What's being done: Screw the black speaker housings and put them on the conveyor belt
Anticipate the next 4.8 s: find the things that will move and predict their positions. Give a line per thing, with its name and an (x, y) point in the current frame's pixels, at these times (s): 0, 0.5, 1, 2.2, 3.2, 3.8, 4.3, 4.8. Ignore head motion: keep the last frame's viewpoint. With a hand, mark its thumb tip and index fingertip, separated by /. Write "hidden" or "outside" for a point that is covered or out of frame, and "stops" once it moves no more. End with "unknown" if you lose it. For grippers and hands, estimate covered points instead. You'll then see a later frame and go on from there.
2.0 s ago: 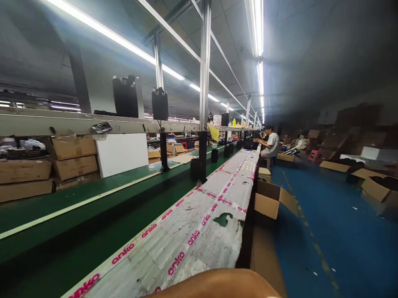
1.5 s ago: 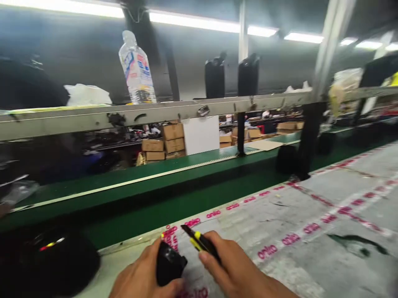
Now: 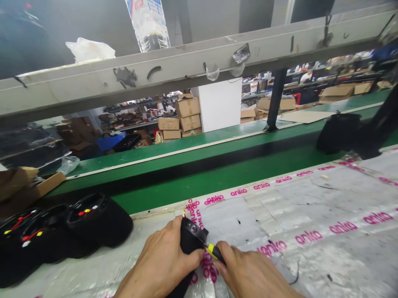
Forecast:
yellow and black utility knife: (213, 250) (213, 248) (209, 247) (205, 243) (206, 245) (196, 235) (210, 240) (226, 246)
black speaker housing: (190, 250) (191, 244) (190, 242) (186, 248) (189, 247) hidden hidden (191, 258)
left hand: (195, 248)/(190, 233) (194, 246)/(190, 231) (195, 248)/(188, 220) (192, 248)/(188, 235) (193, 247)/(188, 233) unknown
right hand: (216, 259)/(220, 261) (227, 260)/(222, 258) (234, 265)/(221, 258) (211, 254)/(213, 255) (209, 253)/(215, 256) (209, 262)/(213, 261) unknown

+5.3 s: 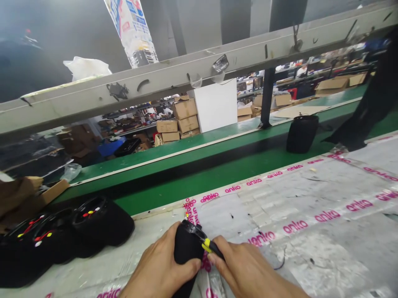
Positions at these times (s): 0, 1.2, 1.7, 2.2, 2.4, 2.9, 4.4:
yellow and black utility knife: (209, 246) hidden hidden (217, 222) (208, 235) (205, 242) (201, 239)
black speaker housing: (187, 253) hidden hidden (188, 234) (184, 245) (182, 246) (183, 243)

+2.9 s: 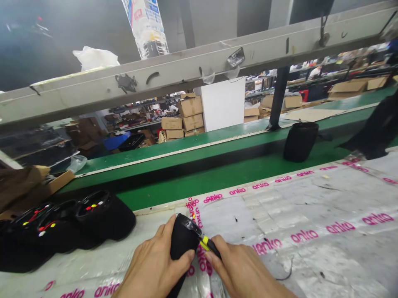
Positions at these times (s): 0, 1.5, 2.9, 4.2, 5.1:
yellow and black utility knife: (207, 243) (203, 240) (198, 240) (184, 228) (181, 233)
black speaker housing: (183, 247) (185, 243) (177, 241) (167, 233) hidden
left hand: (186, 248)/(177, 216) (188, 245)/(179, 215) (179, 241)/(173, 209) (175, 230)/(177, 210) unknown
right hand: (211, 253)/(214, 257) (206, 252)/(212, 249) (202, 249)/(206, 251) (189, 237)/(192, 232) (180, 249)/(190, 237)

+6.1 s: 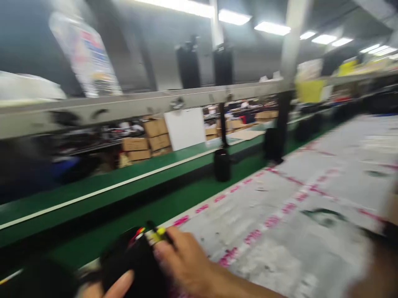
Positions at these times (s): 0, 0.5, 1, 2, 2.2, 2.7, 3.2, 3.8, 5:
yellow and black utility knife: (163, 235) (145, 270) (143, 275) (142, 283) (142, 282) (144, 275) (143, 279) (143, 279) (145, 283)
black speaker housing: (132, 267) outside outside outside outside outside stops
left hand: (139, 251)/(137, 241) (103, 284)/(87, 258) (107, 282)/(93, 254) (114, 288)/(90, 264) (115, 287)/(92, 263) (105, 285)/(97, 264) (110, 286)/(99, 263) (112, 283)/(99, 264) (120, 286)/(90, 269)
right hand: (157, 246)/(156, 248) (145, 278)/(139, 267) (144, 285)/(140, 273) (150, 289)/(145, 269) (149, 286)/(145, 269) (147, 284)/(146, 273) (147, 286)/(147, 277) (148, 285)/(147, 273) (156, 288)/(149, 268)

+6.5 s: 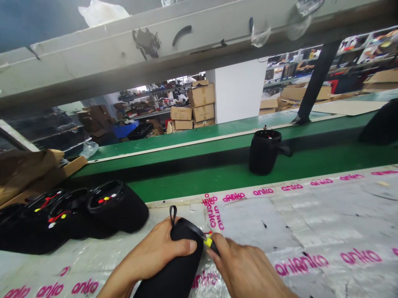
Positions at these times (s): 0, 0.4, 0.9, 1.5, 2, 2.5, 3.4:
yellow and black utility knife: (211, 243) (209, 238) (211, 237) (211, 234) (211, 229) (207, 229) (205, 231)
black speaker housing: (175, 263) (176, 256) (172, 261) (170, 269) (172, 274) (177, 273) (177, 269)
left hand: (196, 243)/(192, 238) (195, 237)/(191, 234) (195, 236)/(191, 234) (196, 236)/(194, 236) (197, 234)/(196, 232) (197, 234)/(193, 232) (197, 239)/(190, 234)
right hand: (213, 250)/(213, 247) (214, 247)/(214, 242) (216, 245)/(218, 243) (217, 242)/(219, 242) (209, 236)/(219, 234) (206, 239)/(212, 236) (209, 240)/(215, 242)

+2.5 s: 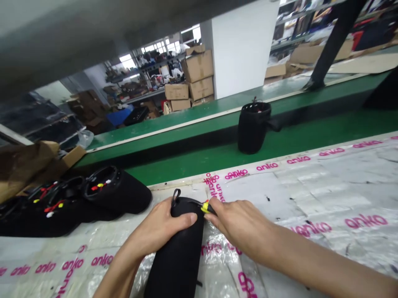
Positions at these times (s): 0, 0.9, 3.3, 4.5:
yellow and black utility knife: (208, 207) (206, 209) hidden (241, 190)
black speaker housing: (178, 251) (178, 247) outside outside
black speaker housing: (253, 127) (253, 127) (253, 127) (208, 199)
left hand: (197, 213)/(194, 210) (198, 217)/(191, 213) (42, 253)/outside (165, 262)/(157, 235)

